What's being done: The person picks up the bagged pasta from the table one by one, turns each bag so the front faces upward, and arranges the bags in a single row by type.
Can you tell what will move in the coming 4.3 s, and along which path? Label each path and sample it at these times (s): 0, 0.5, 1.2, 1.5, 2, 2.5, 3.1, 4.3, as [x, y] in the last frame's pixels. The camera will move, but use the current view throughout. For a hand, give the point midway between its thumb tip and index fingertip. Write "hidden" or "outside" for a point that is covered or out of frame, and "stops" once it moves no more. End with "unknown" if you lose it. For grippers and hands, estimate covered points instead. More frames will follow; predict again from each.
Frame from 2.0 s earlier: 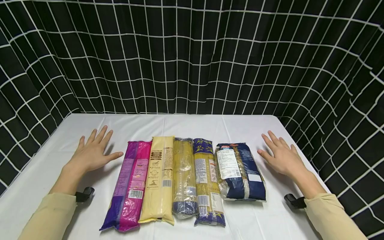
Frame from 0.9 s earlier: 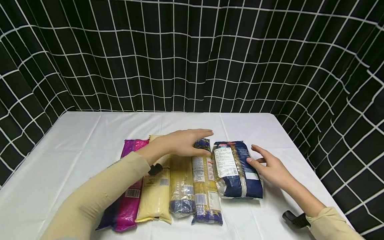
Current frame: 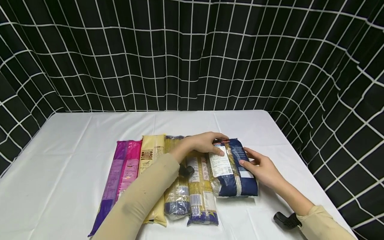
navy Agnesi short pasta bag: [233, 167] [233, 164] [235, 152] [238, 148] [234, 146] [228, 146] [225, 147] [237, 145]
left hand: [232, 143] [229, 139] [230, 130] [232, 127] [232, 121] [229, 122] [228, 121] [229, 126]
right hand: [245, 150] [244, 143] [250, 139] [250, 135] [242, 133] [245, 134] [246, 130] [254, 125]

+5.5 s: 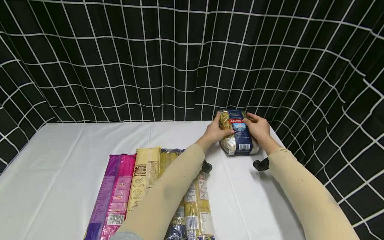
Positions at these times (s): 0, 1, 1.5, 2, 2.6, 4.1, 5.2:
yellow spaghetti bag with patterned blue ends: [197, 197] [197, 197] [197, 197] [196, 198] [196, 195] [197, 191] [197, 187]
left hand: [231, 120] [225, 126] [203, 144] [201, 152] [201, 150] [206, 141] [203, 134]
right hand: [249, 115] [248, 124] [220, 155] [203, 173] [207, 162] [208, 153] [212, 148]

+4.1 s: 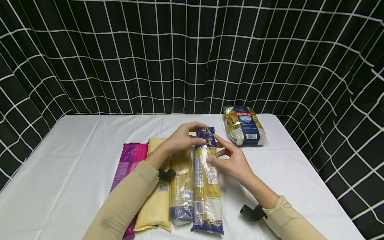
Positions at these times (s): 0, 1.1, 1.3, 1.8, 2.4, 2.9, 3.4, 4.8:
yellow spaghetti bag with patterned blue ends: [207, 177] [208, 173] [210, 171] [210, 171] [204, 168] [205, 166] [212, 160] [202, 139]
left hand: [215, 133] [212, 126] [213, 124] [218, 129] [210, 125] [209, 124] [214, 126] [202, 121]
right hand: [217, 144] [221, 139] [222, 138] [220, 139] [224, 137] [223, 137] [228, 132] [213, 121]

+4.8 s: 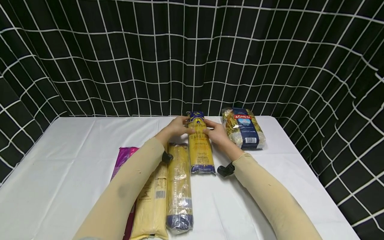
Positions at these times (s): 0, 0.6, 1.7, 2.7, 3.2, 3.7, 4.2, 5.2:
clear La Sicilia spaghetti bag: [179, 186] [179, 186] [179, 184] [178, 176] [184, 175] [181, 176] [180, 176] [184, 171]
left hand: [201, 123] [198, 126] [190, 145] [187, 130] [195, 126] [193, 127] [190, 127] [194, 126]
right hand: [211, 123] [214, 129] [187, 182] [196, 153] [197, 152] [198, 149] [199, 150] [203, 145]

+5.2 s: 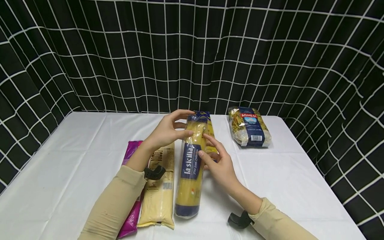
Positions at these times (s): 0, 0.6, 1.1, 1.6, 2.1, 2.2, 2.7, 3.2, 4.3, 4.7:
clear La Sicilia spaghetti bag: [191, 165] [188, 159] [191, 148] [188, 136] [185, 139] stops
left hand: [202, 123] [194, 118] [193, 111] [193, 116] [191, 122] [190, 122] [189, 124] [176, 129] [174, 138] [176, 133]
right hand: [209, 141] [208, 144] [209, 132] [205, 123] [202, 126] [201, 127] [200, 128] [186, 153] [177, 160] [184, 151]

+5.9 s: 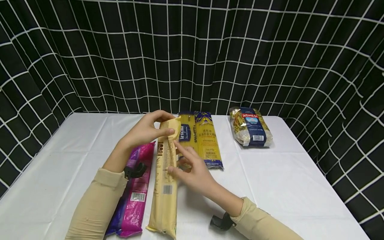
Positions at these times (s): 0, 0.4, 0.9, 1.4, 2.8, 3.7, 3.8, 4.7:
cream-yellow pasta bag: [166, 173] [165, 172] [166, 169] [176, 163] [172, 149] [169, 138] [168, 136] [167, 140]
left hand: [185, 124] [183, 121] [185, 119] [186, 115] [181, 113] [175, 116] [174, 115] [174, 122]
right hand: [183, 150] [189, 143] [188, 144] [193, 139] [198, 135] [191, 120] [190, 119] [185, 124]

